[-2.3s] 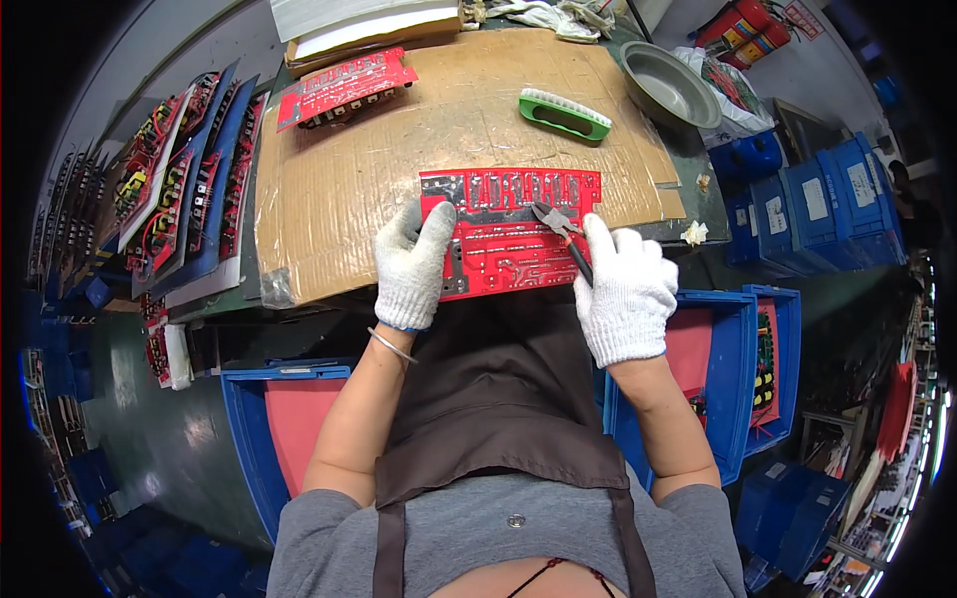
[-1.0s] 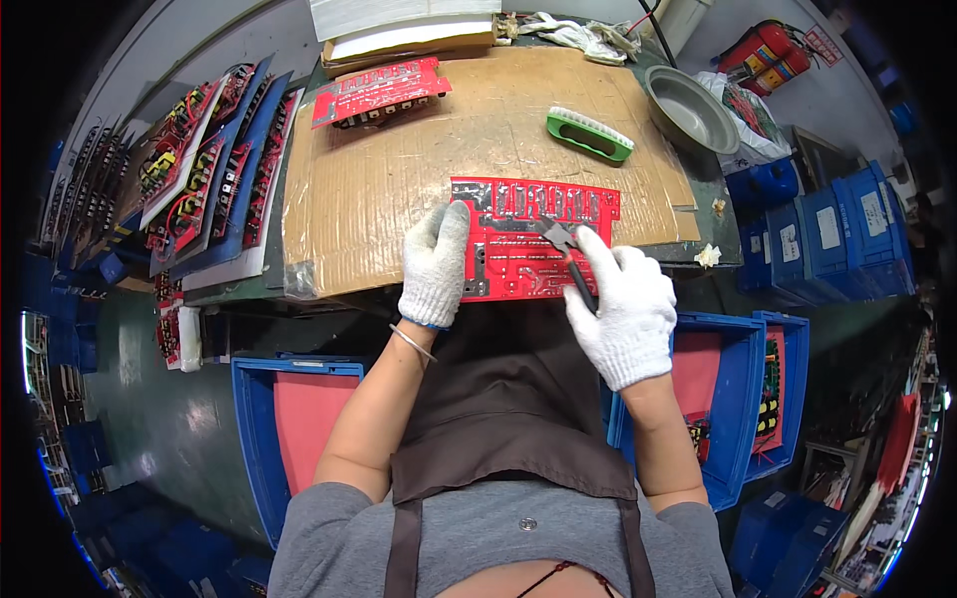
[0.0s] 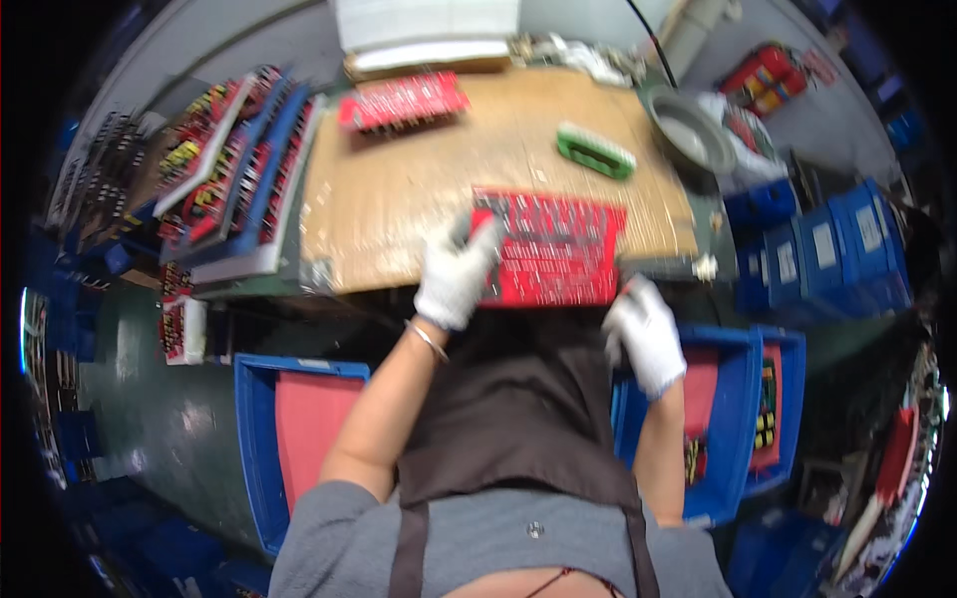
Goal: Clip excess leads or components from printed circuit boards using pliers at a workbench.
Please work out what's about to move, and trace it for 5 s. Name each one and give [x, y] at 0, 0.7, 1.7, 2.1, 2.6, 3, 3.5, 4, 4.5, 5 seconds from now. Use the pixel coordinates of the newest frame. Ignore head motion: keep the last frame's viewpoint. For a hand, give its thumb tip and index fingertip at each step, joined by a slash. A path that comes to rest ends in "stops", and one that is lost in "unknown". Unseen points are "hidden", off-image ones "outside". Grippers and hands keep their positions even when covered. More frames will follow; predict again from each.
red circuit board: [547, 250] [359, 171] [381, 181] [394, 168] stops
red circuit board: hidden hidden hidden [714, 442] [675, 161] [669, 136] [643, 196] [679, 213] [690, 215] [676, 214]
cutting pliers with black and red handles: [622, 287] [665, 316] hidden hidden [723, 214] [732, 215] [686, 276] [735, 232] [724, 216] [700, 222]
left hand: [496, 224]/[500, 232] [291, 158]/[300, 158] [285, 169]/[295, 173] [464, 182]/[473, 185] [685, 175]/[657, 118] [645, 93]/[595, 59] [625, 129]/[630, 127] [689, 226]/[684, 106] [695, 236]/[694, 110] [686, 240]/[689, 106]
right hand: [625, 302]/[625, 288] [649, 337]/[658, 322] [632, 455]/[637, 462] [722, 454]/[730, 443] [682, 228]/[681, 213] [670, 208]/[670, 184] [643, 295]/[642, 259] [736, 265]/[754, 205] [737, 258]/[745, 191] [699, 271]/[676, 233]

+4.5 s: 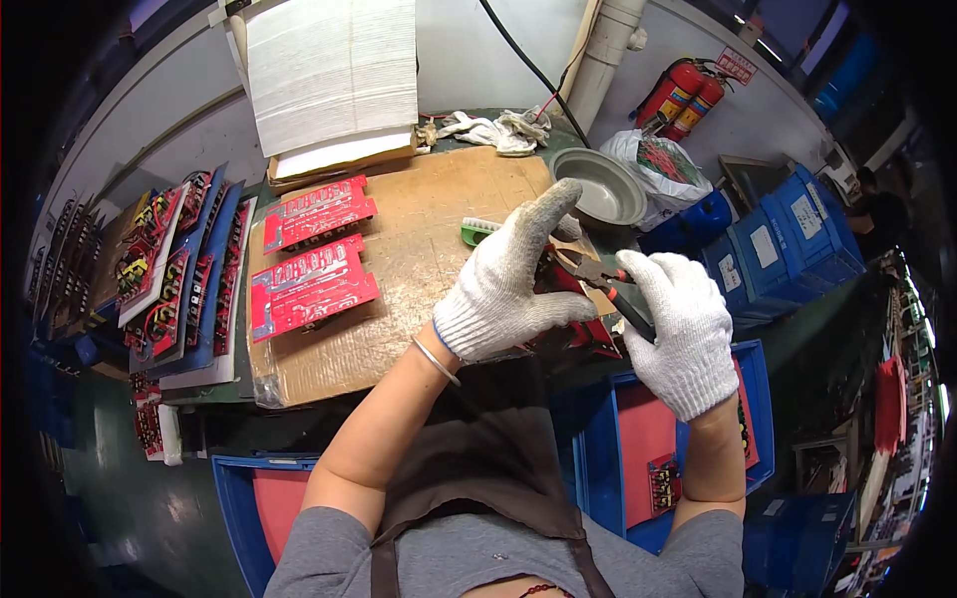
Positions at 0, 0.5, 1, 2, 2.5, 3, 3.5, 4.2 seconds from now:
red circuit board: [570, 299] [555, 302] [528, 300] [499, 328] [512, 328] [507, 325] [492, 350] [480, 382]
cutting pliers with black and red handles: [610, 286] [588, 295] [559, 303] [600, 328] [638, 355] [639, 352] [667, 345] [511, 441]
left hand: [581, 315]/[561, 189] [572, 321]/[555, 188] [541, 337]/[510, 191] [491, 375]/[432, 201] [493, 332]/[450, 202] [491, 316]/[459, 203] [476, 374]/[446, 258] [489, 470]/[458, 360]
right hand: [632, 321]/[627, 257] [592, 345]/[567, 310] [565, 349]/[533, 314] [592, 371]/[574, 341] [646, 379]/[649, 356] [647, 386]/[646, 359] [672, 375]/[676, 345] [543, 473]/[524, 416]

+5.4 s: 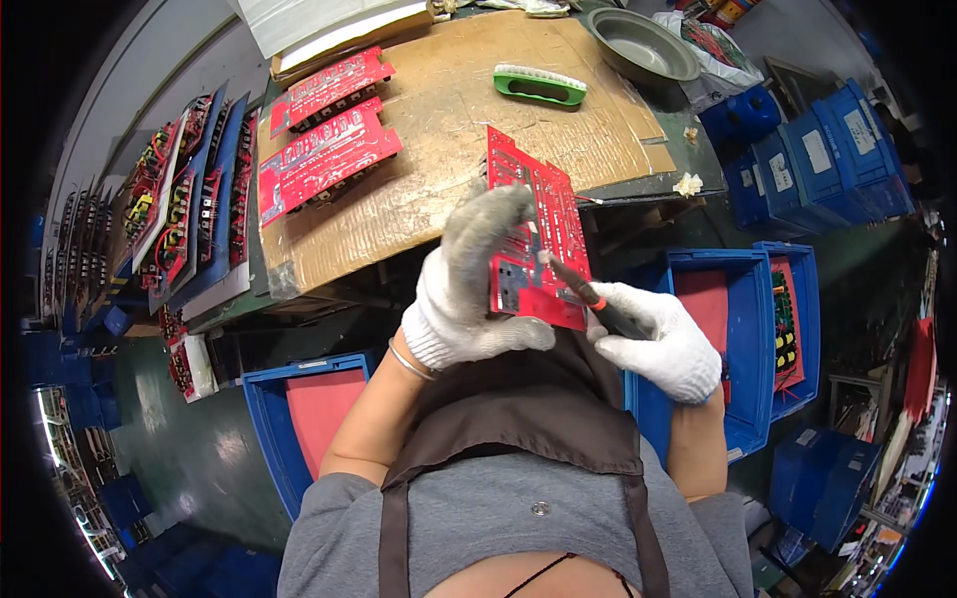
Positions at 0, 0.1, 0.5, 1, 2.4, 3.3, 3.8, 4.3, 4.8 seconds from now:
red circuit board: [535, 232] [532, 231] [504, 185] [503, 180] [559, 139] [479, 178] [473, 188] [516, 184] [506, 185]
cutting pliers with black and red handles: [592, 298] [618, 278] [713, 228] [704, 224] [699, 182] [718, 216] [691, 229] [709, 202] [546, 174]
left hand: [546, 350]/[507, 201] [526, 329]/[454, 171] [425, 201]/[413, 113] [433, 174]/[424, 104] [533, 81]/[497, 60] [396, 152]/[392, 105] [383, 172]/[390, 154] [399, 154]/[442, 147] [400, 160]/[445, 150]
right hand: [600, 352]/[577, 297] [620, 331]/[601, 278] [712, 264]/[718, 224] [707, 264]/[711, 221] [758, 221]/[722, 147] [716, 248]/[722, 216] [709, 262]/[703, 218] [702, 233]/[706, 191] [578, 203]/[547, 150]

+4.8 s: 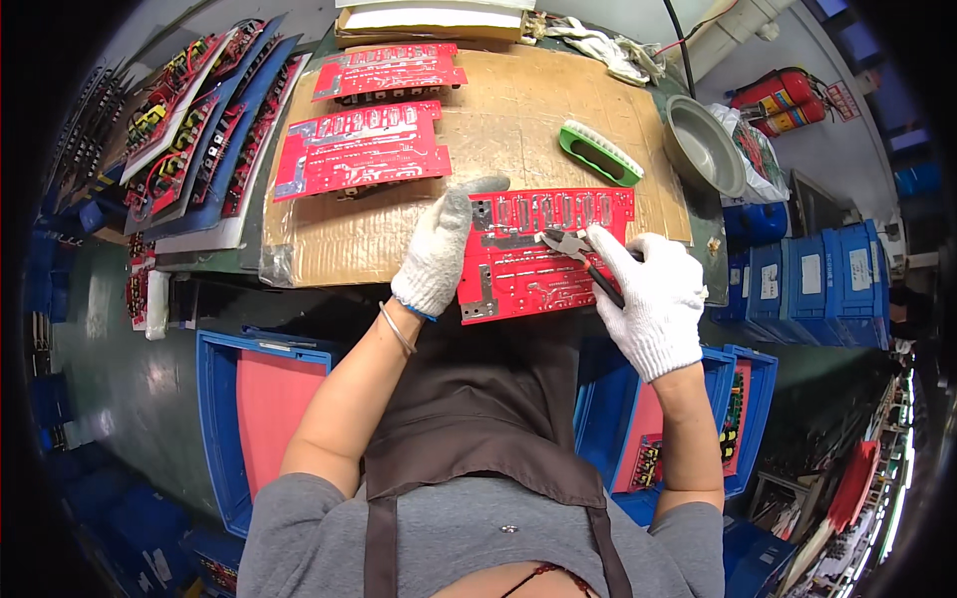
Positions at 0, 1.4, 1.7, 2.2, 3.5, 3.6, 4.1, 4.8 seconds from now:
cutting pliers with black and red handles: [585, 254] [585, 251] [584, 249] [584, 249] [717, 318] [693, 303] [593, 243] [643, 239]
right hand: [602, 291]/[597, 233] [610, 272]/[591, 227] [609, 279]/[591, 228] [609, 278]/[592, 227] [705, 350]/[731, 315] [684, 334]/[706, 297] [612, 278]/[615, 224] [642, 268]/[653, 237]

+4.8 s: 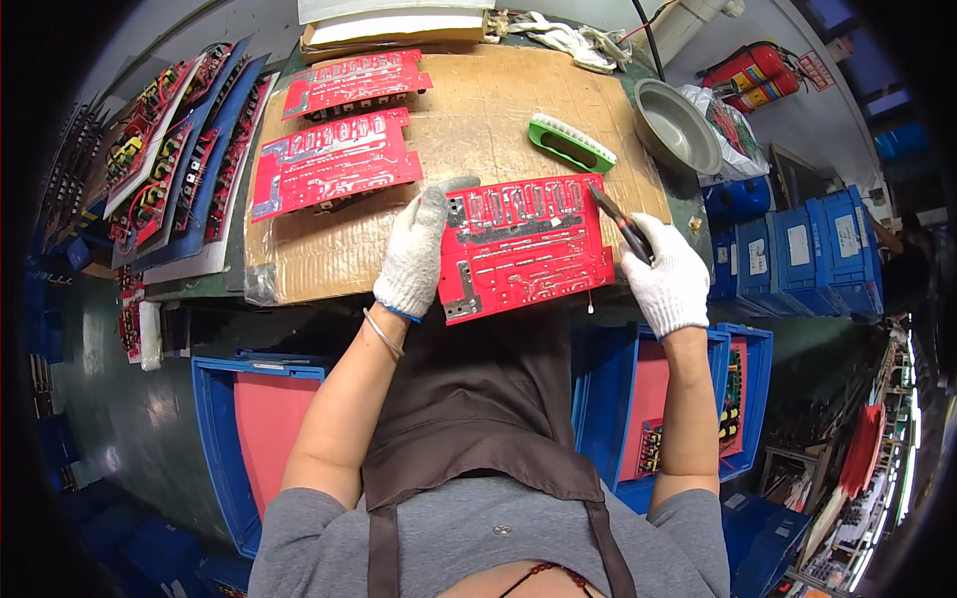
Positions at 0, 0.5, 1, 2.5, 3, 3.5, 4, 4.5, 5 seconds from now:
cutting pliers with black and red handles: [621, 223] [580, 235] [604, 241] [601, 235] [597, 232] [598, 235] [596, 232] [600, 232] [597, 240]
right hand: [622, 252]/[630, 220] [599, 271]/[599, 215] [618, 268]/[622, 225] [630, 260]/[618, 214] [622, 266]/[614, 213] [619, 269]/[612, 221] [624, 266]/[614, 218] [628, 262]/[617, 218] [618, 273]/[613, 219]

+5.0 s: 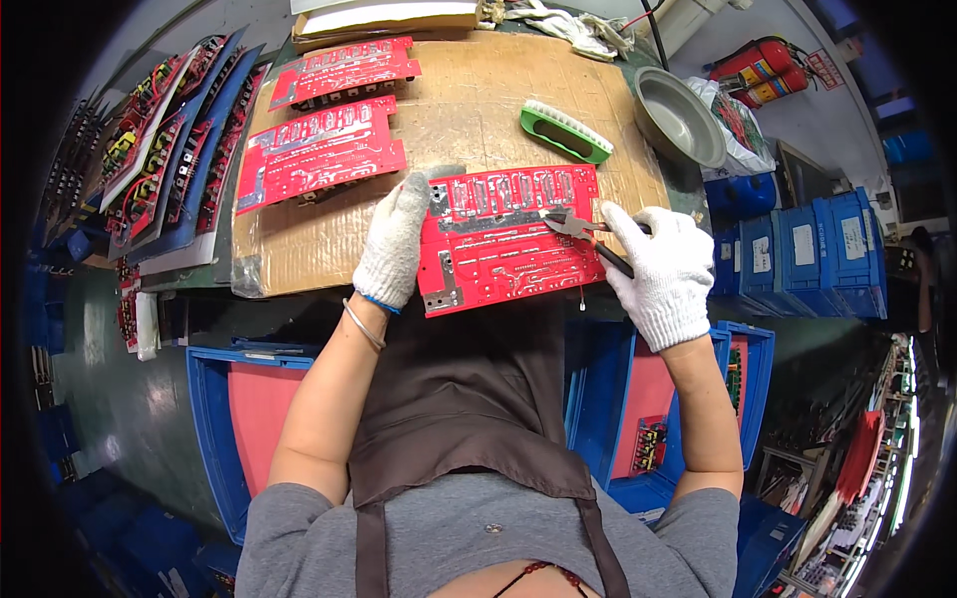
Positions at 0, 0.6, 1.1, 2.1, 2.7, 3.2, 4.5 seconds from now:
cutting pliers with black and red handles: [591, 233] [585, 241] [585, 238] [585, 242] [583, 238] [668, 286] [530, 227]
right hand: [613, 269]/[608, 212] [596, 278]/[602, 232] [606, 277]/[608, 222] [597, 278]/[602, 232] [602, 278]/[600, 226] [650, 311]/[663, 283] [562, 263]/[545, 201]

